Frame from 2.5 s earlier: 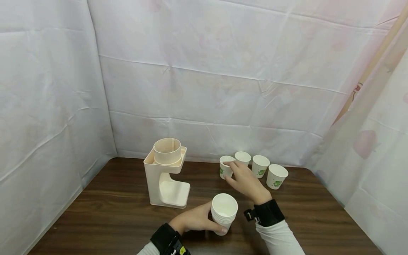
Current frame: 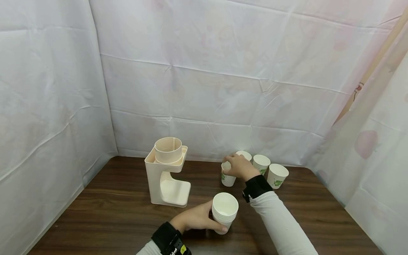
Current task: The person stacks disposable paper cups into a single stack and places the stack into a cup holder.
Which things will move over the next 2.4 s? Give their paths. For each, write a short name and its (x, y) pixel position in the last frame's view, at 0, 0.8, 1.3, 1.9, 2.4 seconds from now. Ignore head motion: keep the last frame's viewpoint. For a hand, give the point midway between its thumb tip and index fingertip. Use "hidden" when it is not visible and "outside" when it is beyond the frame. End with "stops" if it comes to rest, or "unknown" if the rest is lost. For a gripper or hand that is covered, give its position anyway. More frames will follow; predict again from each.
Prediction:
white paper cup with green logo: (228, 174) (229, 179) (231, 181) (234, 183) (241, 182)
right hand: (222, 168) (222, 173) (227, 175) (230, 178) (238, 176)

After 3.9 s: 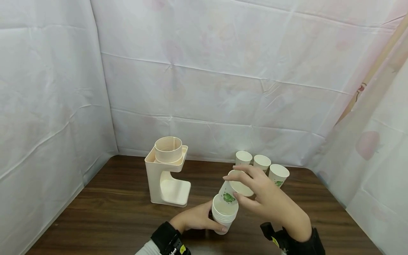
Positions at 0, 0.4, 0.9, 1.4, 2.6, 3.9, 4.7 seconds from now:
white paper cup with green logo: (235, 188) (230, 194) (227, 197) (225, 201) (224, 209) (225, 205) (225, 205)
right hand: (231, 188) (225, 196) (220, 200) (218, 204) (212, 211) (230, 193) (251, 175)

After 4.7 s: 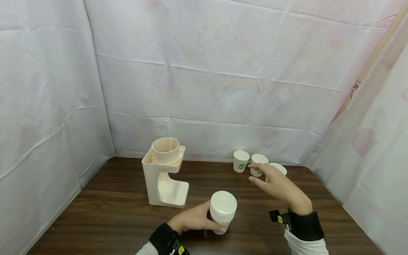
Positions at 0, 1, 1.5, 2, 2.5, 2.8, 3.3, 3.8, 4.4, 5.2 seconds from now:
white paper cup with green logo: (279, 170) (272, 176) (272, 176) (273, 176) (273, 176) (273, 177) (275, 179) (274, 178) (268, 176) (250, 177)
right hand: (249, 174) (268, 167) (270, 168) (273, 168) (270, 170) (270, 170) (270, 173) (269, 172) (262, 169) (245, 171)

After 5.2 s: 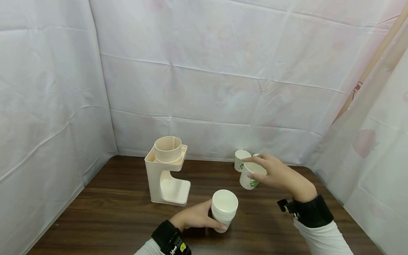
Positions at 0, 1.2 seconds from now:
white paper cup with green logo: (252, 176) (234, 182)
right hand: (246, 170) (228, 181)

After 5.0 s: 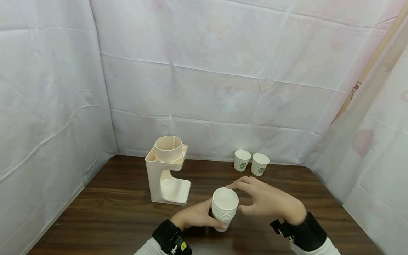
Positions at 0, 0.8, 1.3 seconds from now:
right hand: (233, 199) (242, 183) (247, 172)

